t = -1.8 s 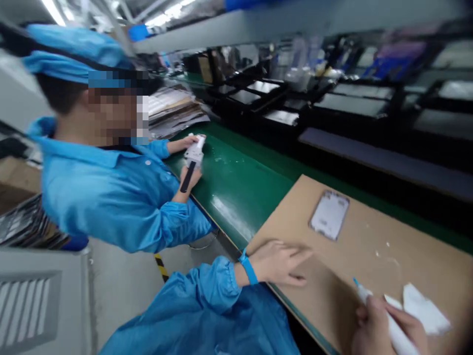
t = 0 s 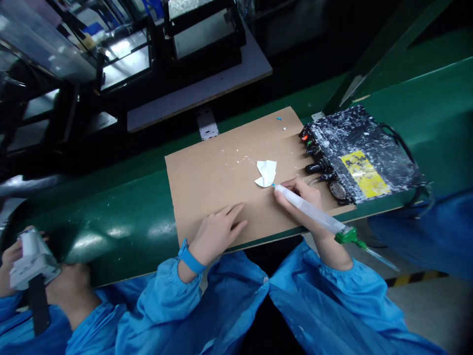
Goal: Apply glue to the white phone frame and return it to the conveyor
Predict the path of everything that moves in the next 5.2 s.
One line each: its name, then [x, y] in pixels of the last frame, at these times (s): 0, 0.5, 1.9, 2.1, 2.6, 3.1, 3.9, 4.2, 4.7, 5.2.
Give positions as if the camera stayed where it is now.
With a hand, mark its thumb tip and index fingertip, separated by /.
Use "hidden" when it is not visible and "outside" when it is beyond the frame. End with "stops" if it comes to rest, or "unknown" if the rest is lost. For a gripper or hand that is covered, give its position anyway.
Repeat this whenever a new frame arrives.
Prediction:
glue syringe with blue tip: [310, 211] [312, 212] [330, 207] [333, 207] [335, 205] [327, 205] [313, 222] [286, 213] stops
white phone frame: hidden hidden hidden hidden [138, 192] [143, 185] [219, 203] [224, 204] [220, 203] [220, 201]
left hand: [244, 221]/[243, 204] [255, 189]/[259, 189] [257, 186]/[256, 190] [244, 179]/[245, 182] [226, 173]/[226, 172] [161, 190]/[133, 188] [239, 221]/[218, 193] [243, 227]/[231, 201] [243, 224]/[228, 200] [242, 224]/[227, 200]
right hand: [276, 191]/[281, 191] [274, 195]/[278, 195] [283, 190]/[292, 191] [284, 190]/[292, 191] [284, 187]/[294, 187] [280, 189]/[291, 187] [263, 206]/[271, 201] [245, 213]/[253, 212] [247, 216]/[254, 217] [247, 217]/[253, 219]

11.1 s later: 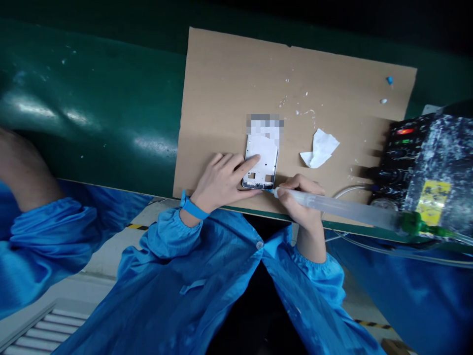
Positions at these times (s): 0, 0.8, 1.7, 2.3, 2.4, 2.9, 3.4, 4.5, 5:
glue syringe with blue tip: [341, 208] [340, 207] [338, 206] [338, 206] [338, 206] [338, 206] [337, 206] [350, 205] [347, 207]
white phone frame: [262, 154] [262, 154] [263, 153] [262, 153] [262, 153] [263, 153] [263, 154] [261, 155] [283, 37]
left hand: [261, 191]/[258, 156] [261, 190]/[258, 157] [261, 190]/[258, 157] [261, 190]/[258, 157] [261, 190]/[259, 157] [261, 190]/[258, 156] [261, 190]/[259, 157] [259, 190]/[257, 155] [234, 152]/[232, 141]
right hand: [279, 188]/[286, 197] [277, 187]/[282, 196] [276, 186]/[281, 194] [275, 186]/[281, 195] [276, 187]/[281, 194] [276, 185]/[282, 195] [276, 185]/[281, 194] [291, 182]/[291, 190] [294, 180]/[294, 190]

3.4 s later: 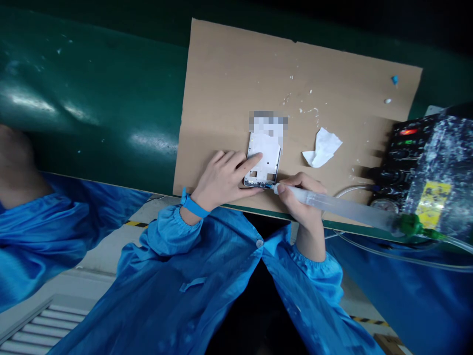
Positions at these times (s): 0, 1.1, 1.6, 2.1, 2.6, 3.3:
glue syringe with blue tip: [340, 206] [352, 205] [348, 207] [337, 204] [395, 228] [362, 217]
white phone frame: [265, 152] [263, 153] [289, 31] outside outside outside
left hand: [262, 189]/[261, 155] [260, 188]/[260, 153] [235, 150]/[234, 138] [272, 74]/[270, 38] [265, 119]/[270, 95] [299, 166]/[301, 165]
right hand: [278, 184]/[283, 193] [294, 181]/[293, 189] [297, 179]/[296, 190] [299, 178]/[292, 184] [364, 178]/[355, 180] [326, 179]/[326, 183]

